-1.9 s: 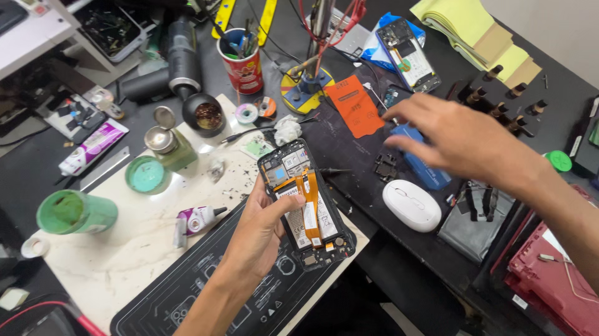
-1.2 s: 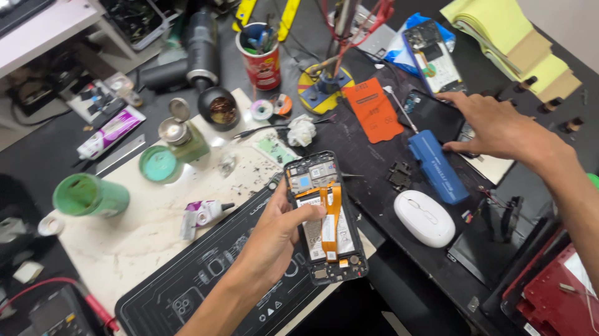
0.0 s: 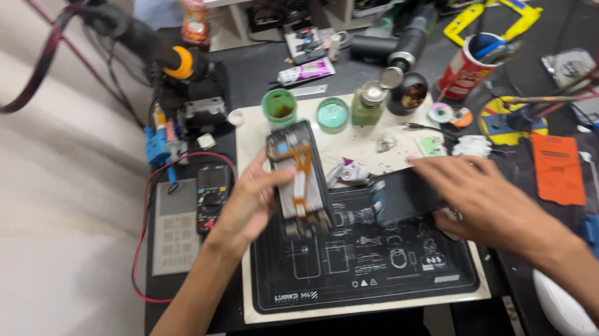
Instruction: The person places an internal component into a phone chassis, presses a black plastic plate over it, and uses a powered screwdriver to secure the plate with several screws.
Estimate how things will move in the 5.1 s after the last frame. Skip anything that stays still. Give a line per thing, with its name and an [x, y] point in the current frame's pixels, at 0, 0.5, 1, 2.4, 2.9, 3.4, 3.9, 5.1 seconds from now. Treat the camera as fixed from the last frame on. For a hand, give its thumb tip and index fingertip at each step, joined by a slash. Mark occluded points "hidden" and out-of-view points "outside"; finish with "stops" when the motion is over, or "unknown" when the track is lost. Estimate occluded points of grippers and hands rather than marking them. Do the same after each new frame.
open phone chassis with battery and orange flex cable: [299, 181] [274, 173] [282, 181] [283, 184] [313, 219] [315, 220] [286, 193] [292, 198]
black phone back cover: [412, 193] [321, 245] [322, 214] stops
black plastic plate with camera cutout: hidden hidden hidden [356, 183] [337, 168] [324, 180] [339, 202] [333, 180]
blue main circuit board: hidden [329, 208] [329, 183] hidden hidden hidden hidden [337, 203]
small blue charging board: [378, 200] [327, 287] [340, 259] stops
left hand: [291, 172]/[292, 143] [264, 168]/[267, 139] [274, 177]/[275, 146] [278, 180]/[273, 148] [315, 206]/[318, 188] [318, 210]/[321, 189] [283, 179]/[283, 161] [289, 183]/[291, 167]
right hand: [439, 218]/[415, 157] [352, 250]/[297, 243] [361, 230]/[310, 220] [356, 189]/[352, 179] [353, 165]/[348, 164] [345, 182]/[344, 170] [358, 202]/[355, 193] [351, 216]/[353, 189]

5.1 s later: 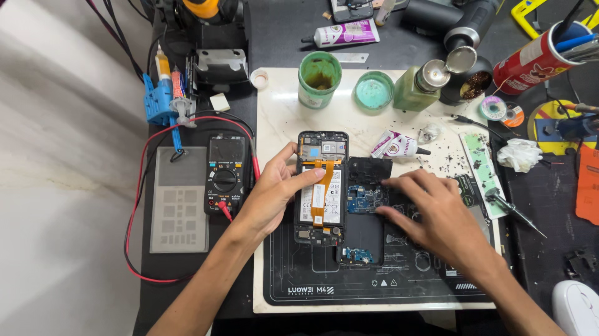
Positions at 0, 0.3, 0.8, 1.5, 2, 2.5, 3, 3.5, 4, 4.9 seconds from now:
open phone chassis with battery and orange flex cable: [321, 189] [327, 192] [345, 210] stops
blue main circuit board: [368, 198] [368, 206] [371, 168] [363, 175] [359, 176] stops
left hand: [322, 172]/[322, 152] [328, 178]/[326, 156] [348, 200]/[347, 176] [351, 205]/[350, 180] [350, 205]/[350, 180] [351, 205]/[351, 181] [352, 207]/[354, 181] [345, 189]/[352, 179] [340, 184]/[350, 181] [336, 180]/[349, 177]
right hand: [383, 214]/[389, 185] [387, 212]/[387, 195] [404, 170]/[402, 161] [388, 177]/[385, 167] [384, 181]/[379, 168] [382, 181]/[378, 171] [383, 180]/[377, 169] [380, 179]/[378, 165] [381, 177]/[378, 163] [371, 181]/[361, 170]

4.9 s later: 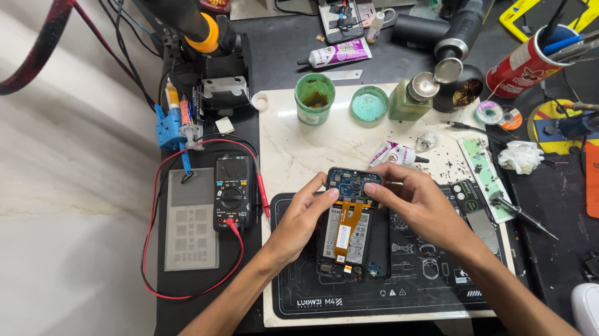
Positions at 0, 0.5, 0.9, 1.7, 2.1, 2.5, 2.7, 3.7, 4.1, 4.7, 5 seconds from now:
blue main circuit board: [353, 187] [356, 188] [354, 188] [351, 189] [345, 196] [347, 195] [350, 192] [343, 186] stops
left hand: [335, 192]/[348, 188] [350, 209]/[353, 185] [347, 205]/[350, 184] [345, 205]/[350, 185] [348, 215]/[351, 200] [349, 215]/[353, 199] [341, 202]/[355, 191] [336, 199]/[349, 189] stops
right hand: [369, 191]/[360, 180] [370, 193]/[366, 189] [369, 193]/[364, 188] [365, 196]/[361, 192] [359, 204]/[357, 201] [362, 201]/[358, 194] [368, 195]/[362, 188] [366, 200]/[373, 200] [367, 199]/[367, 200] [362, 202]/[367, 198] [373, 194]/[363, 193]

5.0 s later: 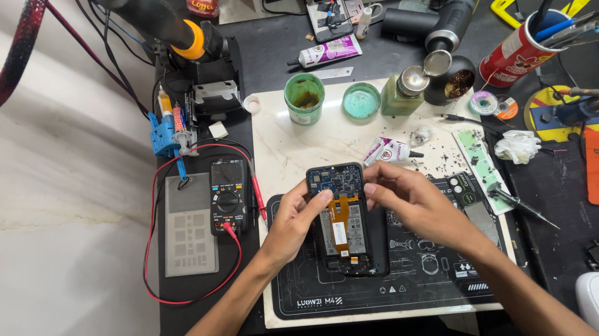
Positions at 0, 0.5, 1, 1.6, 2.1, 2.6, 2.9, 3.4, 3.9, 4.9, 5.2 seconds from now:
open phone chassis with battery and orange flex cable: [340, 219] [324, 208] [328, 211] [338, 218] [340, 221] [341, 222] [341, 222] [340, 223] [341, 223] [336, 224] [332, 227]
blue main circuit board: [335, 181] [311, 169] [317, 171] [333, 181] [338, 187] [338, 188] [338, 188] [339, 188] [339, 188] [333, 185] [330, 183]
left hand: [328, 194]/[342, 183] [304, 181]/[317, 177] [311, 185]/[324, 179] [326, 193]/[340, 183] [329, 202]/[342, 189] [329, 203]/[342, 190] [330, 203]/[343, 190] [331, 204]/[342, 192] [330, 205]/[343, 192] [326, 199]/[339, 190] [324, 194]/[337, 190]
right hand: [366, 191]/[356, 190] [375, 207]/[366, 163] [369, 192]/[364, 169] [358, 200]/[359, 204] [360, 210]/[369, 209] [361, 213]/[368, 211] [360, 209]/[369, 211] [358, 208]/[373, 212] [360, 211]/[373, 215] [361, 212]/[361, 192] [372, 216]/[372, 178]

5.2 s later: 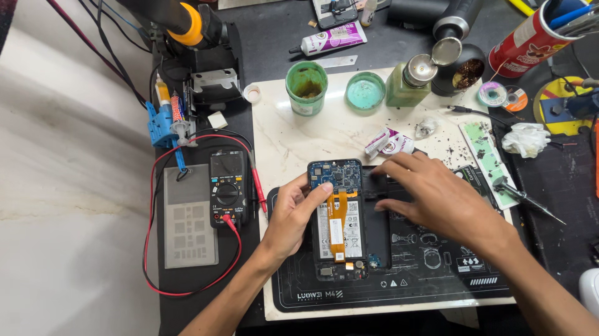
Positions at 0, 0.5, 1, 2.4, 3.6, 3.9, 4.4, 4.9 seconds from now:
open phone chassis with battery and orange flex cable: [337, 220] [336, 219] [343, 218] [340, 224] [352, 224] stops
black plastic plate with camera cutout: [376, 184] [375, 183] [395, 147] [412, 140] [351, 184] stops
left hand: [328, 187]/[342, 183] [328, 187]/[342, 183] [334, 193]/[348, 188] [334, 190]/[347, 188] [347, 208]/[357, 188] [331, 185]/[351, 185] [331, 184]/[350, 189] [331, 187]/[352, 194]
right hand: [377, 210]/[378, 170] [384, 202]/[375, 172] [414, 160]/[413, 140] [440, 145]/[432, 138] [375, 185]/[367, 173] [374, 187]/[369, 167] [375, 186]/[375, 163] [370, 180]/[362, 173]

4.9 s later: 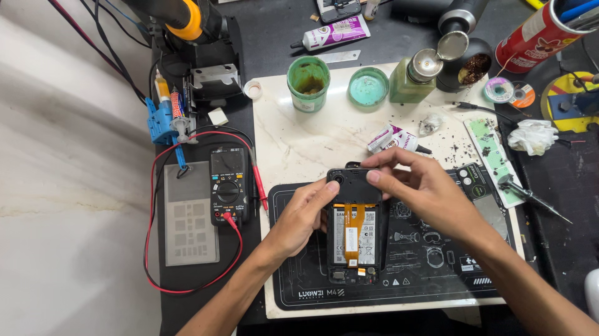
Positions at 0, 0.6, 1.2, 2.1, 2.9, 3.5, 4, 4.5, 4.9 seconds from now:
open phone chassis with battery and orange flex cable: [354, 226] [359, 229] [345, 228] [349, 235] [351, 231] [349, 251] [319, 159] [317, 170] [316, 171]
black phone back cover: [385, 220] [385, 220] [385, 220] [385, 220] [385, 220] [385, 220] [385, 220] [365, 202] [372, 183]
black plastic plate with camera cutout: [355, 186] [360, 191] [346, 179] [353, 186] [353, 187] [368, 208] [344, 191] [330, 209] [330, 208]
small blue charging board: [364, 255] [364, 255] [364, 255] [364, 255] [364, 255] [364, 255] [364, 255] [356, 255] [352, 237]
left hand: [332, 185]/[353, 193] [348, 199]/[364, 192] [328, 184]/[347, 184] [335, 191]/[355, 190] [336, 194]/[354, 193] [352, 207]/[367, 210] [300, 159]/[299, 127] [312, 166]/[305, 135] [311, 167]/[305, 136]
right hand: [372, 178]/[364, 171] [366, 183]/[363, 187] [382, 180]/[393, 209] [371, 185]/[377, 209] [365, 205]/[364, 219] [360, 196]/[361, 201] [359, 198]/[366, 197] [359, 272]/[360, 241] [358, 247]/[367, 223]

